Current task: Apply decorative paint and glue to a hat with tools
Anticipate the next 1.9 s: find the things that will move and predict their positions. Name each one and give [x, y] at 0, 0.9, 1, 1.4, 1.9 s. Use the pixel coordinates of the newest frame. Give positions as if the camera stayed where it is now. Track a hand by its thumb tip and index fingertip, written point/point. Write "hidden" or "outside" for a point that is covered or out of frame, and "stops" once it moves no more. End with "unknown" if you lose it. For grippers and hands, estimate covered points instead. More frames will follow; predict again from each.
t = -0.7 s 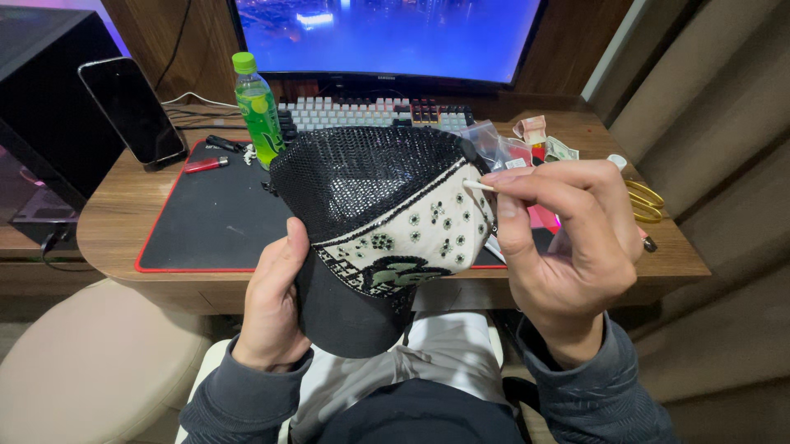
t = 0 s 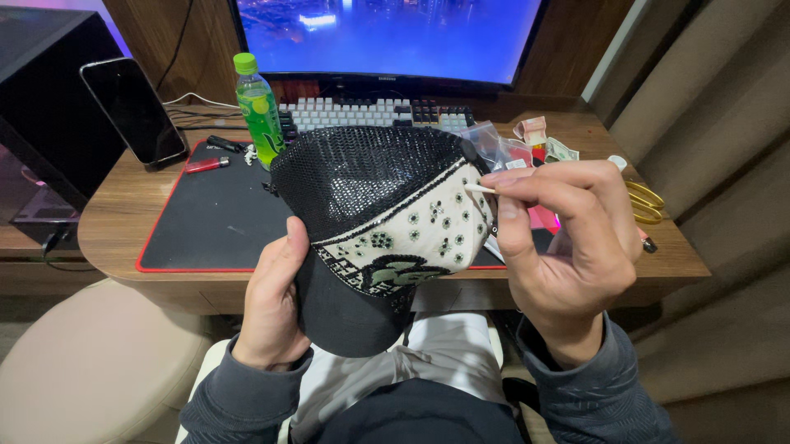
black and white decorated cap: [377, 228] [388, 234] [391, 238] [403, 254] [406, 258]
white cotton swab: [485, 189] [506, 192] [512, 204] [526, 244] [505, 236]
right hand: [511, 187]/[507, 191] [534, 191]/[536, 193] [545, 201]/[543, 201] [563, 237]/[563, 245] [537, 268]/[543, 237]

